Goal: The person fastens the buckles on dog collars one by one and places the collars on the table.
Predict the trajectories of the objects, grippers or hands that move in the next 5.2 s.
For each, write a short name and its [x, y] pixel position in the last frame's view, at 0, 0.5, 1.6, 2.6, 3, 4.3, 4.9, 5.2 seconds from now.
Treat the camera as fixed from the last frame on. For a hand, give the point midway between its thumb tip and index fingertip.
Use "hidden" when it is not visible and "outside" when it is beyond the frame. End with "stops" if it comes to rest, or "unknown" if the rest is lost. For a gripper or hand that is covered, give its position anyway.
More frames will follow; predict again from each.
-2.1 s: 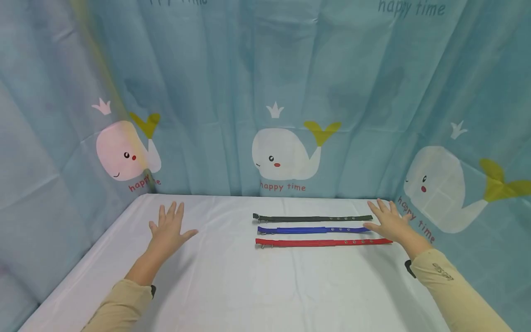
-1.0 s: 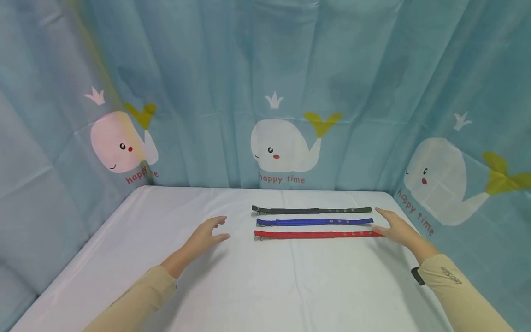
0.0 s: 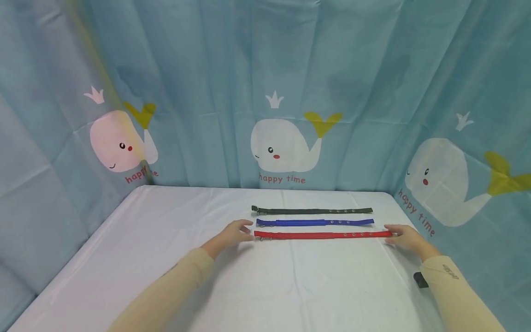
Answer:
red dog collar: [322, 236] [322, 235] [318, 238] [315, 241] [312, 242] [297, 244] [287, 238] [286, 237]
left hand: [248, 233] [253, 235] [249, 237] [255, 221] [257, 219] [250, 210] [240, 199] [241, 199]
right hand: [383, 235] [384, 237] [383, 243] [363, 230] [349, 224] [322, 210] [310, 204] [303, 205]

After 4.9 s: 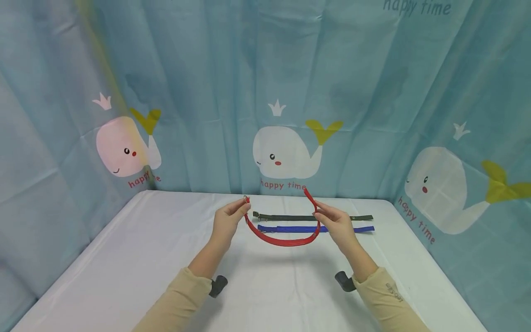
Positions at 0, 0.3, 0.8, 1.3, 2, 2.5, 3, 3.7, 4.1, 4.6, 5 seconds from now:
red dog collar: [289, 243] [287, 242] [283, 242] [281, 240] [280, 233] [278, 233] [276, 233] [271, 234] [269, 238] [271, 246] [271, 247]
left hand: [243, 203] [244, 203] [246, 206] [251, 209] [261, 210] [264, 212] [263, 209] [265, 210] [270, 218] [279, 228] [279, 234]
right hand: [311, 209] [305, 210] [294, 213] [290, 214] [285, 216] [283, 219] [285, 220] [281, 224] [279, 207] [266, 216] [267, 211]

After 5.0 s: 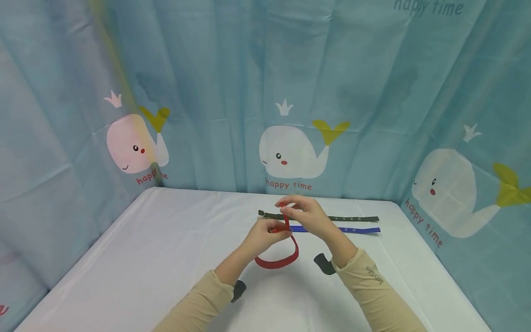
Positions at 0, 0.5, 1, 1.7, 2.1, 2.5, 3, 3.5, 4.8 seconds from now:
red dog collar: [277, 245] [274, 243] [276, 238] [274, 235] [272, 235] [269, 225] [269, 222] [269, 223] [264, 232]
left hand: [285, 233] [284, 230] [279, 227] [272, 223] [271, 223] [268, 221] [269, 223] [267, 225] [265, 224]
right hand: [273, 210] [277, 210] [286, 200] [285, 202] [286, 208] [283, 221] [281, 224] stops

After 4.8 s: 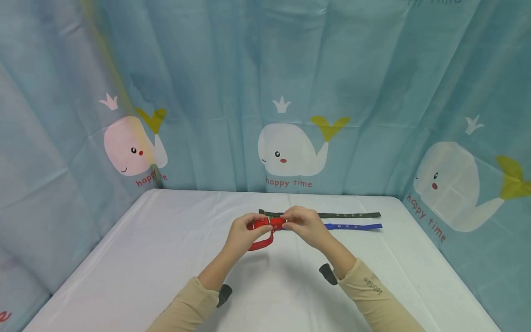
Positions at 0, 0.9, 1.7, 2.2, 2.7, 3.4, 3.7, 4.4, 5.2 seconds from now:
red dog collar: [263, 232] [261, 237] [255, 235] [254, 237] [261, 242] [261, 248] [262, 241] stops
left hand: [263, 224] [264, 226] [266, 229] [266, 230] [267, 236] [268, 239] [261, 237] [261, 234] [264, 231]
right hand: [276, 225] [273, 228] [264, 230] [269, 230] [276, 212] [264, 226] [272, 219] [268, 221] [267, 221]

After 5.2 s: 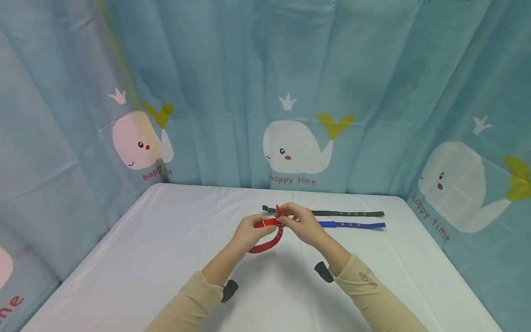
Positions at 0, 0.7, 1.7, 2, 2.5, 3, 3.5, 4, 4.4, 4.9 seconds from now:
red dog collar: [266, 234] [267, 230] [265, 224] [262, 222] [260, 231] [256, 233] [242, 225] [229, 220] [227, 216] [227, 206]
left hand: [268, 227] [265, 220] [262, 219] [262, 220] [259, 222] [251, 219] [224, 208] [204, 206] [208, 217] [209, 214]
right hand: [271, 217] [275, 216] [273, 220] [271, 221] [267, 220] [261, 222] [254, 237] [237, 235] [238, 224] [238, 211]

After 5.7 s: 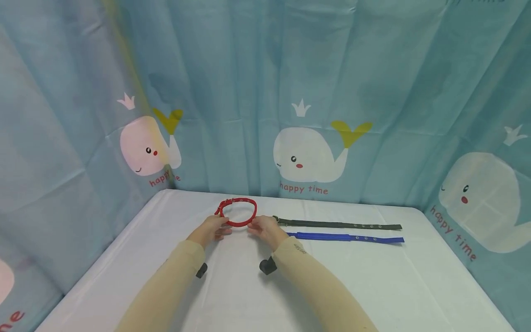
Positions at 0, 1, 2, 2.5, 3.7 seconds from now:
left hand: [219, 220] [223, 219] [221, 222] [225, 228] [251, 235]
right hand: [247, 220] [247, 220] [246, 220] [257, 219] [310, 232]

